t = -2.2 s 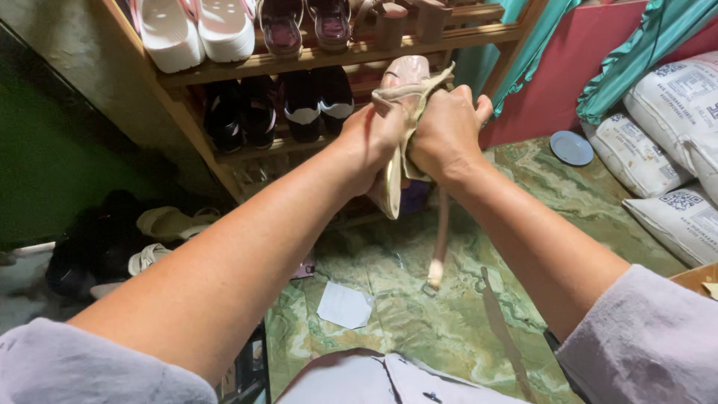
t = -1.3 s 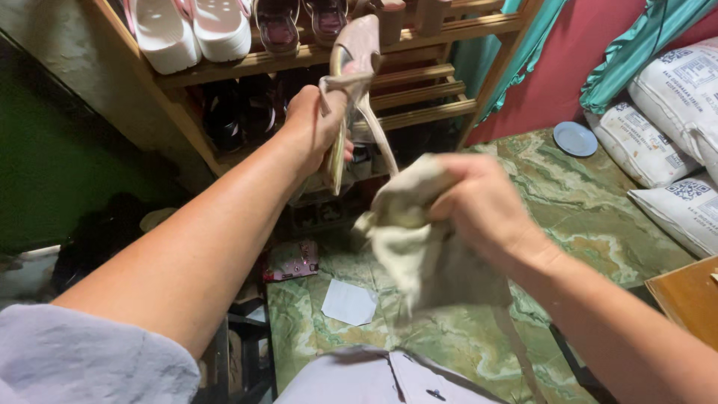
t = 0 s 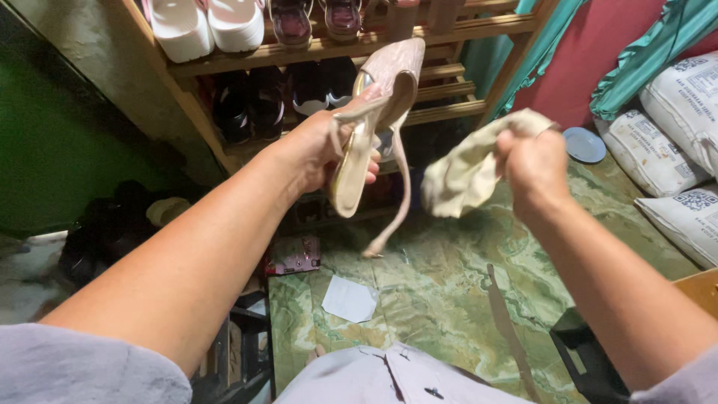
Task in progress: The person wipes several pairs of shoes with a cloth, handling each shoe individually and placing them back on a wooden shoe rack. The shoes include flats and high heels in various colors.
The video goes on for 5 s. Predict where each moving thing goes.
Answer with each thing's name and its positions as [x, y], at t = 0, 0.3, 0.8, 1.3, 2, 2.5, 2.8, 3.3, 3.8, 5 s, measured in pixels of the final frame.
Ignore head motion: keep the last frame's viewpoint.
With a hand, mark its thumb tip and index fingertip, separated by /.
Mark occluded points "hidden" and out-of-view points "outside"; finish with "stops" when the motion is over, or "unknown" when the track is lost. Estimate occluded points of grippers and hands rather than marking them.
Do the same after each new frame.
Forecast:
pale yellow-green cloth: [473, 168] [442, 141] [505, 41] [444, 92] [452, 90] [450, 102] [394, 118] [371, 200] [392, 282] [506, 60]
pink pointed slingback shoe: [376, 118] [373, 110] [385, 125] [390, 134] [402, 122] [400, 129] [359, 106] [341, 133] [381, 132] outside
left hand: [377, 95]/[383, 143] [338, 90]/[388, 122] [359, 83]/[402, 119] [390, 98]/[415, 137] [407, 86]/[430, 122] [396, 113]/[411, 134] [355, 99]/[384, 119] [324, 111]/[362, 142] [390, 131]/[412, 163] [439, 32]/outside
right hand: [497, 142]/[487, 135] [448, 145]/[441, 129] [464, 71]/[482, 36] [403, 140]/[398, 147] [400, 144]/[401, 141] [393, 137]/[396, 142] [384, 179]/[390, 182] [389, 229]/[384, 219] [386, 214]/[394, 215] [485, 5]/outside

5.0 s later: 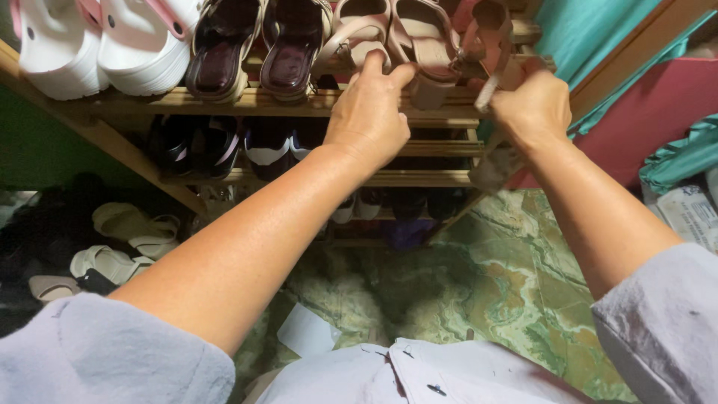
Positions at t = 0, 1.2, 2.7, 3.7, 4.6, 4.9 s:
pale yellow-green cloth: [497, 160] [372, 257] [99, 344] outside outside outside
pink pointed slingback shoe: [490, 45] [475, 73] hidden hidden hidden hidden
pink pointed slingback shoe: [56, 288] [56, 288] [59, 303] outside outside [124, 374]
left hand: [395, 115]/[414, 70] [352, 235]/[357, 212] [31, 392]/[41, 394] outside outside outside
right hand: [479, 81]/[516, 73] [354, 205]/[361, 210] [54, 347]/[96, 310] outside outside outside/[8, 347]

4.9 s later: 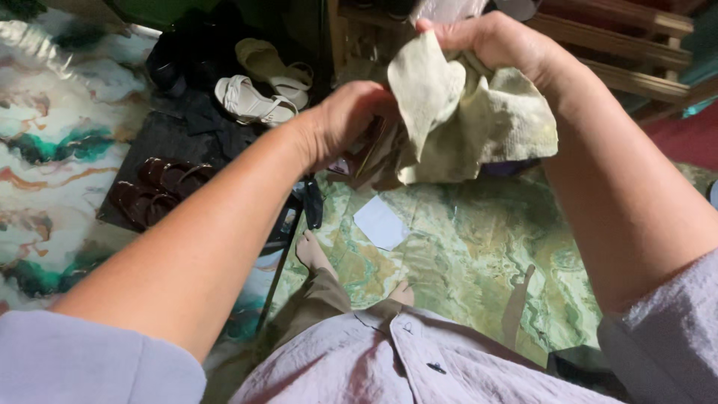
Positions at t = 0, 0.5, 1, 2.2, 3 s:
pale yellow-green cloth: [466, 114] [489, 152] hidden [602, 8] [552, 23]
pink pointed slingback shoe: [387, 140] [565, 45] [508, 61] [571, 37] [534, 61]
left hand: [405, 112]/[413, 123] [442, 110]/[452, 91] [447, 57]/[438, 61] [549, 11]/[534, 44] outside/[527, 27]
right hand: [425, 25]/[409, 42] [479, 56]/[472, 90] unknown

